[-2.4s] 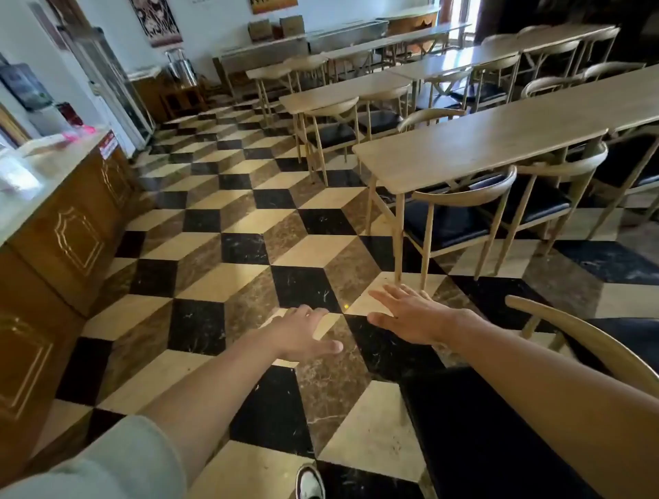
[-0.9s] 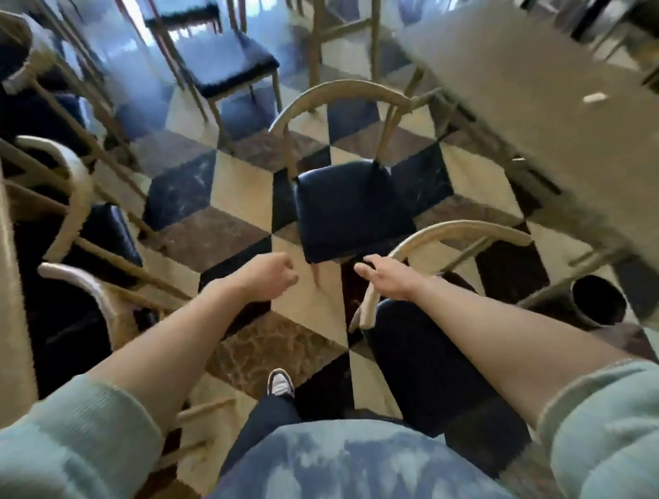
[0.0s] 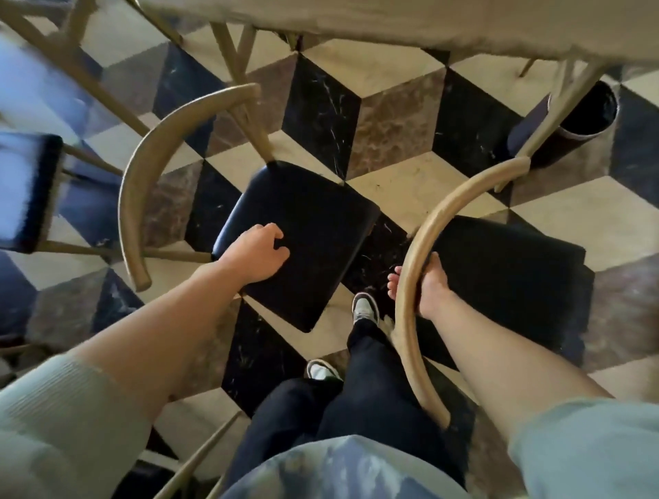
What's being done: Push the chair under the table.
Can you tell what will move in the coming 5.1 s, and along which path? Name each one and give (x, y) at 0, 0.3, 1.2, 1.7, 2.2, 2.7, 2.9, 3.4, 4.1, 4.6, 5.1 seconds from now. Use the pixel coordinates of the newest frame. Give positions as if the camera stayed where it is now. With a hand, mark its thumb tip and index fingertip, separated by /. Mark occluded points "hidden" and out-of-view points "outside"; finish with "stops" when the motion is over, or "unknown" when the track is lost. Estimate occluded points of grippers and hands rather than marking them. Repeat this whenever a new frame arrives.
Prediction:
wooden chair with black seat: (494, 288) (489, 289) (490, 295) (489, 289) (482, 248) (477, 200) (461, 186) (443, 164) (443, 164) (453, 147) (462, 138)
left hand: (284, 247)/(281, 231) (250, 214)/(249, 202) (320, 195)/(325, 181) (356, 187)/(358, 180) (393, 190)/(369, 190) (411, 173)/(388, 187) (399, 197)/(383, 200) (406, 188)/(388, 194) (411, 185)/(394, 191) (422, 140)/(403, 149) (434, 79)/(413, 107)
right hand: (430, 246)/(393, 272) (432, 251)/(409, 262) (433, 235)/(390, 264) (419, 247)/(387, 268) (412, 247)/(390, 269) (430, 231)/(421, 251) (440, 231)/(434, 253) (461, 213)/(466, 231) (546, 212)/(566, 232) (548, 180)/(566, 183) (562, 135)/(581, 139)

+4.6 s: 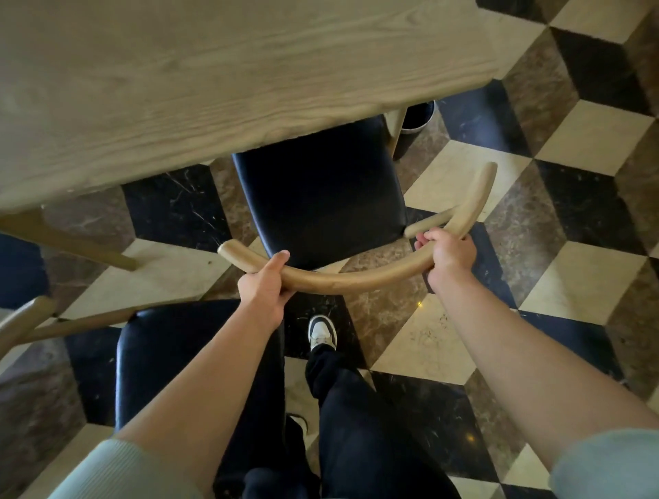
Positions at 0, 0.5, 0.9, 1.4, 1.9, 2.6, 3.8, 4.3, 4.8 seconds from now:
wooden chair with black seat: (322, 196) (326, 182) (327, 178) (327, 172) (319, 148) stops
wooden chair with black seat: (185, 370) (185, 370) (185, 370) (185, 370) (185, 370) (152, 407) outside outside (2, 263)
left hand: (291, 254)/(277, 264) (267, 186)/(263, 213) (269, 184)/(270, 210) (277, 188)/(279, 216) (193, 280)/(202, 287) outside outside outside outside
right hand: (425, 236)/(440, 227) (414, 188)/(430, 182) (421, 175)/(436, 175) (426, 165)/(430, 176) (275, 255)/(271, 265) outside outside outside/(10, 466) (24, 319)/(56, 345)

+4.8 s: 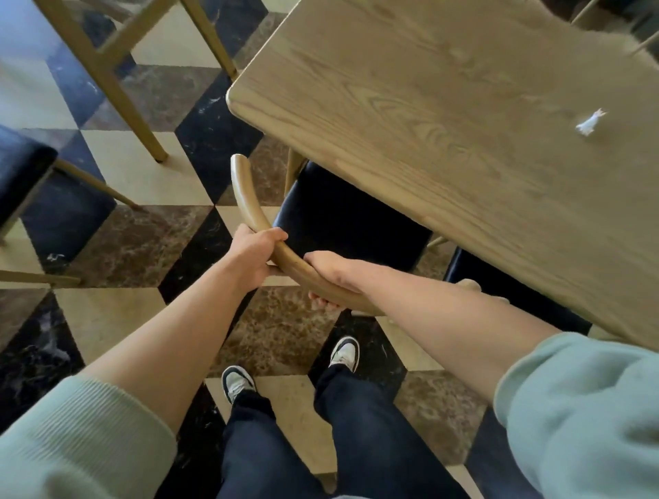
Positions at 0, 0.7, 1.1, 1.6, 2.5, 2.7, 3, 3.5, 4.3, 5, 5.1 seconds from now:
wooden chair with black seat: (350, 226) (355, 221) (49, 17) stops
wooden chair with black seat: (21, 175) (21, 175) (21, 175) (21, 175) (21, 175) (21, 175) (21, 175) outside outside outside outside
left hand: (286, 238)/(271, 231) (280, 211)/(280, 228) (84, 212)/(102, 222) outside outside outside outside outside outside outside outside
right hand: (308, 258)/(309, 293) (312, 216)/(307, 236) (163, 185)/(171, 205) outside outside outside outside outside outside outside outside

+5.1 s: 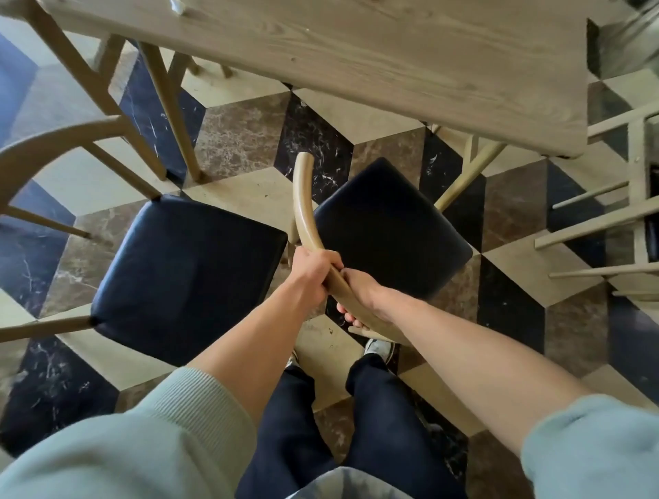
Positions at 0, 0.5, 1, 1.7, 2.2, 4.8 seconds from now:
wooden chair with black seat: (389, 235) (375, 185) (393, 176) (405, 181) (398, 171) (398, 171)
wooden chair with black seat: (187, 278) (187, 278) (187, 278) (187, 278) (187, 278) (146, 210)
left hand: (341, 266)/(323, 255) (366, 213)/(353, 216) (421, 182)/(399, 186) (439, 197)/(418, 199) (340, 187)/(327, 207) (10, 267)/(8, 271)
right hand: (339, 275)/(337, 301) (370, 210)/(382, 232) (422, 184)/(437, 201) (435, 202)/(442, 221) (361, 164)/(354, 178) outside

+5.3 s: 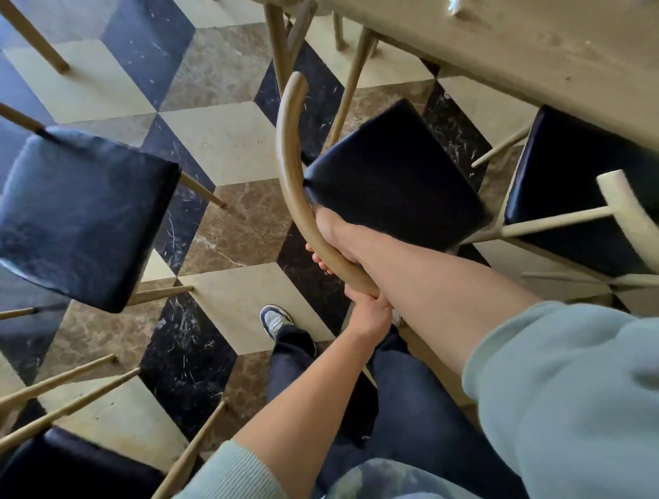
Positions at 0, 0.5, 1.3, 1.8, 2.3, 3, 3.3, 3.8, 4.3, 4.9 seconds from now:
wooden chair with black seat: (387, 206) (413, 195) (410, 193) (404, 167) (420, 162) (420, 148) (412, 130) stops

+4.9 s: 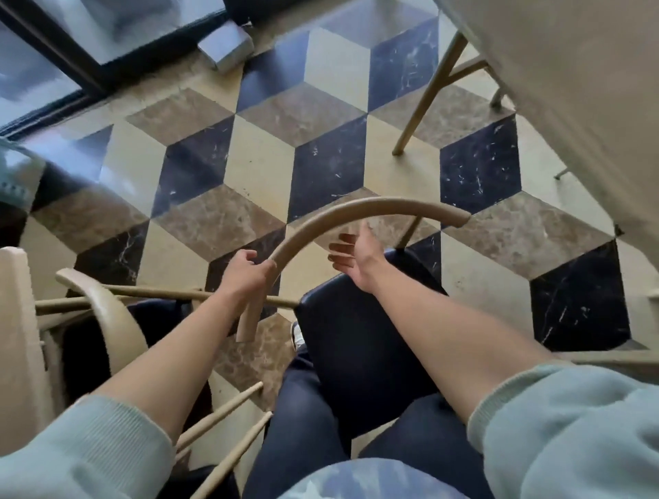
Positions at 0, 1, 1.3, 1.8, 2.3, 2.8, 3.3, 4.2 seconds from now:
wooden chair with black seat: (373, 329) (420, 283) (456, 256) (506, 247) (493, 261) (488, 268) (479, 265) (483, 270)
left hand: (274, 261)/(257, 254) (301, 275)/(292, 277) (396, 299)/(368, 296) (535, 336)/(535, 343) (472, 167)/(461, 191) (477, 178)/(458, 177) (461, 185)/(457, 179) (480, 194)/(474, 187)
right hand: (363, 219)/(333, 238) (332, 198)/(309, 198) (379, 196)/(350, 217) (475, 224)/(457, 250) (469, 245)/(450, 260) (533, 301)/(535, 314) (590, 355)/(589, 359) (587, 351)/(596, 358)

